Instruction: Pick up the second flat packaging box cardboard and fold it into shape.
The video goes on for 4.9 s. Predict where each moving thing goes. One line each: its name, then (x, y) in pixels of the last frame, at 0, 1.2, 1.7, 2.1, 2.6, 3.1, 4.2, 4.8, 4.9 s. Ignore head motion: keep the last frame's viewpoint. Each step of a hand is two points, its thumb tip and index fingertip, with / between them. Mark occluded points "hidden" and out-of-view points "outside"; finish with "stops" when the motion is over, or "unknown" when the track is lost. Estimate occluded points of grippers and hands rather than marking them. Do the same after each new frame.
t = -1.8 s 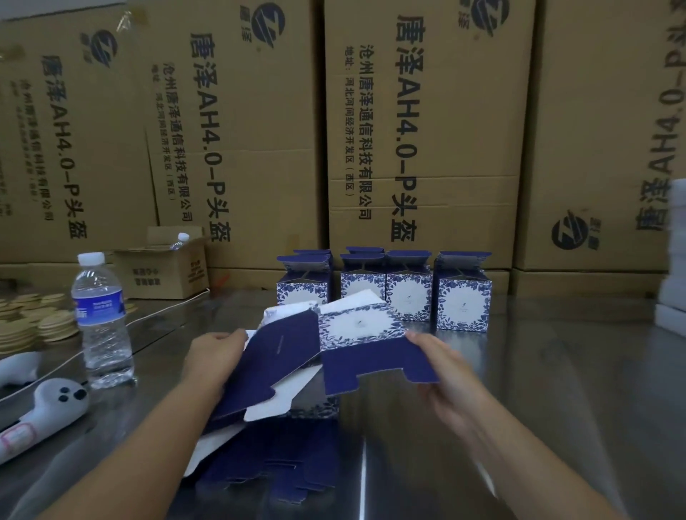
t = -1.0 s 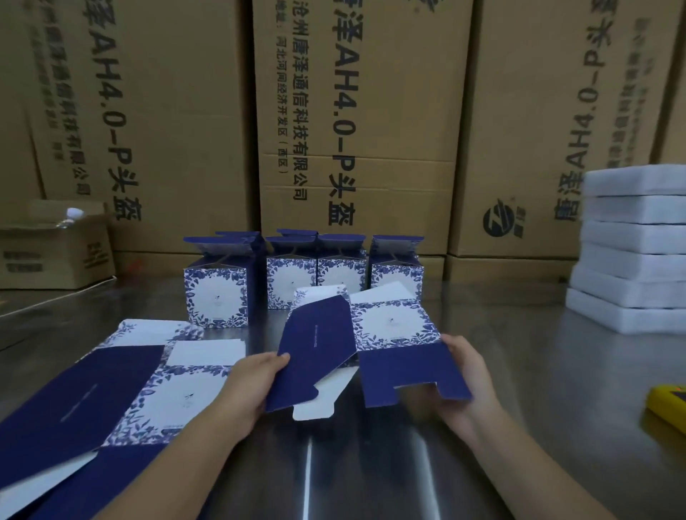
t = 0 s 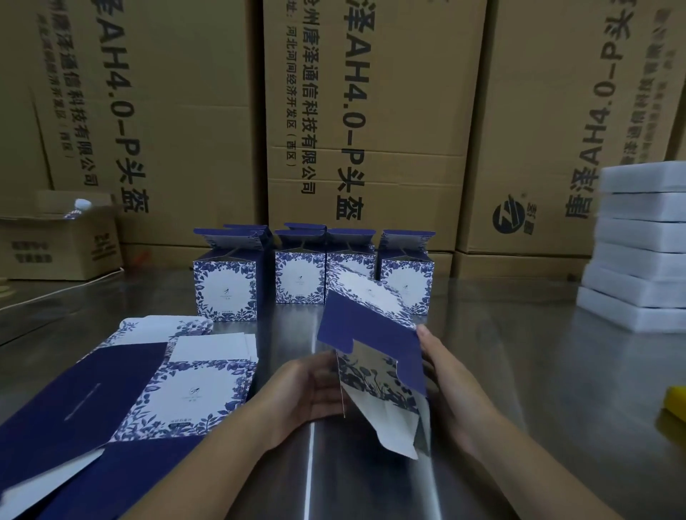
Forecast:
blue and white floral packaging box: (372, 348) (373, 341) (377, 342) (376, 344) (368, 341) (367, 333) (382, 333) (375, 325) (376, 327)
left hand: (334, 362)/(357, 368) (379, 390)/(365, 322) (375, 390)/(362, 319) (383, 400)/(379, 328) (328, 366)/(326, 319) (307, 350)/(306, 327) (386, 377)/(386, 330) (363, 361)/(355, 316) (355, 359)/(347, 320)
right hand: (410, 326)/(392, 327) (380, 363)/(377, 319) (383, 360)/(377, 327) (382, 379)/(363, 339) (407, 345)/(414, 317) (430, 369)/(430, 338) (379, 363)/(377, 325) (399, 349)/(399, 320) (408, 342)/(409, 316)

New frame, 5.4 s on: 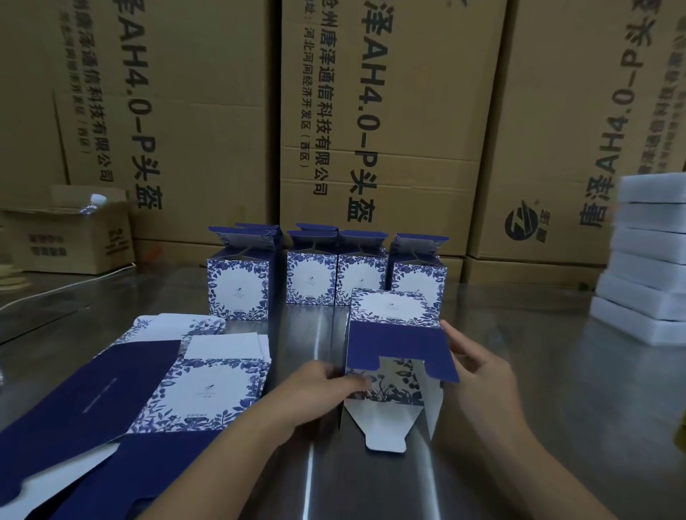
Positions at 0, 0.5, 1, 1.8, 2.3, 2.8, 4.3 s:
blue and white floral packaging box: (393, 356) (392, 357) (391, 359) (389, 379) (389, 382) (393, 390) (376, 379)
left hand: (370, 376)/(366, 382) (351, 359)/(358, 314) (337, 357)/(358, 327) (361, 350)/(373, 327) (368, 350)/(381, 335) (393, 359)/(402, 348) (367, 353)/(372, 346)
right hand: (433, 352)/(440, 319) (434, 365)/(431, 342) (443, 365)/(425, 354) (437, 373)/(422, 364) (415, 357)/(411, 344) (403, 365)/(396, 348) (421, 358)/(421, 348)

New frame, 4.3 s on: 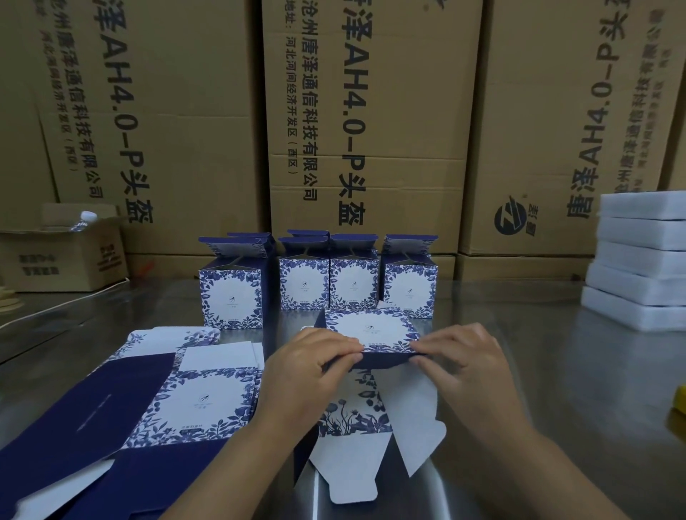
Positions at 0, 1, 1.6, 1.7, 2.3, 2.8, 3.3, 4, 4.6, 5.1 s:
blue and white floral packaging box: (368, 381) (376, 378) (367, 358) (362, 350) (371, 351) (364, 344) (351, 369) (354, 365) (349, 363) (359, 359)
left hand: (358, 355)/(362, 348) (345, 352)/(346, 334) (321, 332)/(323, 322) (312, 327)/(313, 316) (316, 332)/(311, 320) (330, 332)/(320, 295) (360, 356)/(363, 330) (329, 354)/(357, 339) (306, 344)/(339, 335) (358, 357)/(356, 331)
right hand: (411, 357)/(412, 347) (424, 345)/(426, 343) (446, 322)/(433, 309) (453, 321)/(438, 310) (398, 367)/(405, 373) (441, 335)/(436, 333) (421, 353)/(414, 336) (416, 360)/(406, 324) (411, 364)/(394, 357) (412, 369)/(378, 353)

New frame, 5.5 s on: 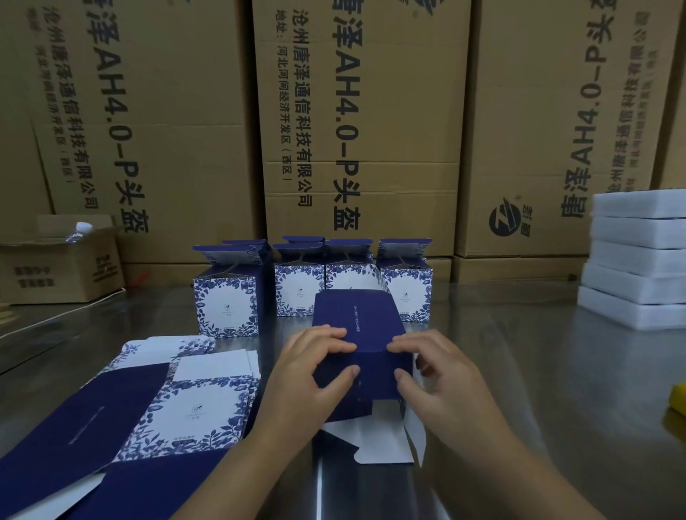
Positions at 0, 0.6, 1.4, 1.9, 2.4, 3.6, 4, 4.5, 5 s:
left hand: (355, 367)/(357, 348) (356, 370)/(358, 341) (361, 370)/(362, 349) (361, 365)/(363, 346) (365, 361)/(365, 345) (337, 355)/(346, 335) (323, 349)/(334, 335) (331, 349)/(332, 347) (346, 358)/(352, 337)
right hand: (396, 371)/(383, 351) (398, 363)/(399, 339) (391, 371)/(387, 347) (393, 367)/(390, 349) (395, 366)/(394, 348) (398, 365)/(387, 346) (400, 363)/(386, 342) (400, 357)/(397, 333) (397, 361)/(393, 344)

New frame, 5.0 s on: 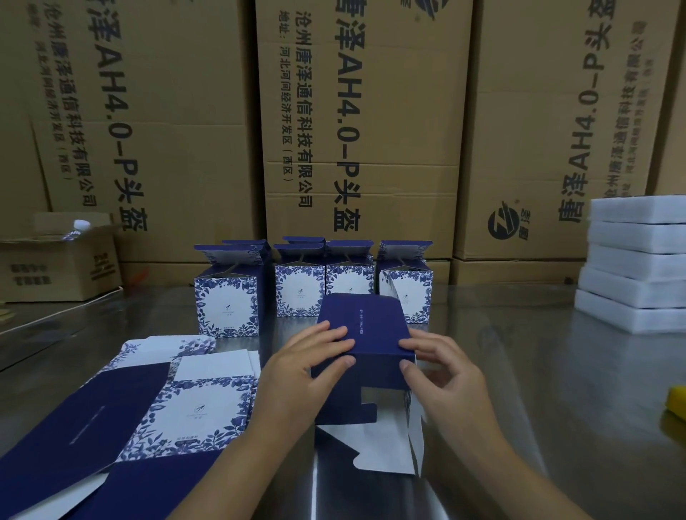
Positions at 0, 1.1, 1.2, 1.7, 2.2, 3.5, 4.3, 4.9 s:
blue and white floral packaging box: (364, 370) (357, 390) (357, 390) (357, 391) (356, 392) (354, 383) (356, 378) (349, 369)
left hand: (350, 359)/(357, 338) (362, 360)/(365, 355) (364, 361)/(367, 356) (378, 359)/(380, 357) (377, 359)/(378, 357) (347, 358)/(349, 352) (337, 357)/(339, 339) (323, 348)/(324, 334)
right hand: (401, 362)/(398, 345) (399, 366)/(384, 358) (389, 369)/(380, 357) (382, 369)/(378, 362) (380, 367)/(375, 353) (389, 366)/(387, 361) (393, 361)/(389, 356) (389, 433)/(366, 415)

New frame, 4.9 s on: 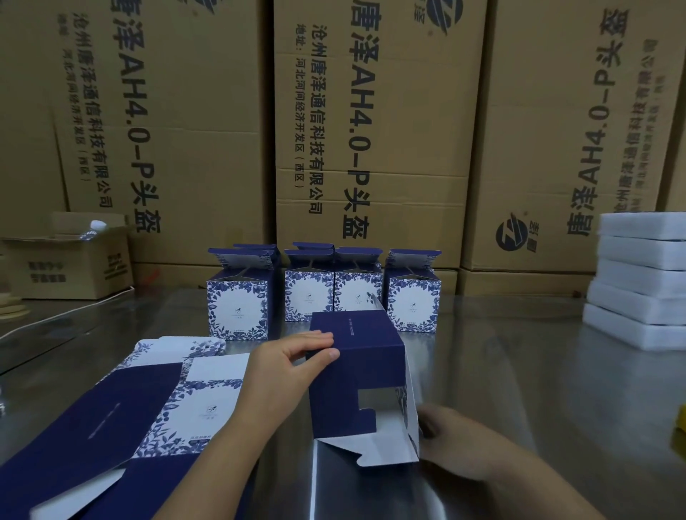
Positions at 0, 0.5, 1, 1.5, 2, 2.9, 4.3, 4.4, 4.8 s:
blue and white floral packaging box: (359, 375) (360, 357) (389, 331) (391, 352) (392, 386) (394, 384) (391, 381) stops
left hand: (334, 354)/(337, 339) (323, 340)/(322, 319) (354, 359)/(347, 313) (331, 355)/(345, 333) (350, 359)/(354, 327) (361, 392)/(378, 342) (370, 381)/(381, 352) stops
right hand: (397, 441)/(375, 422) (411, 403)/(394, 371) (430, 346)/(429, 320) (446, 351)/(438, 318) (441, 373)/(408, 348) (437, 381)/(424, 381) (382, 395)/(400, 355) (381, 392)/(400, 356) (379, 386)/(401, 355)

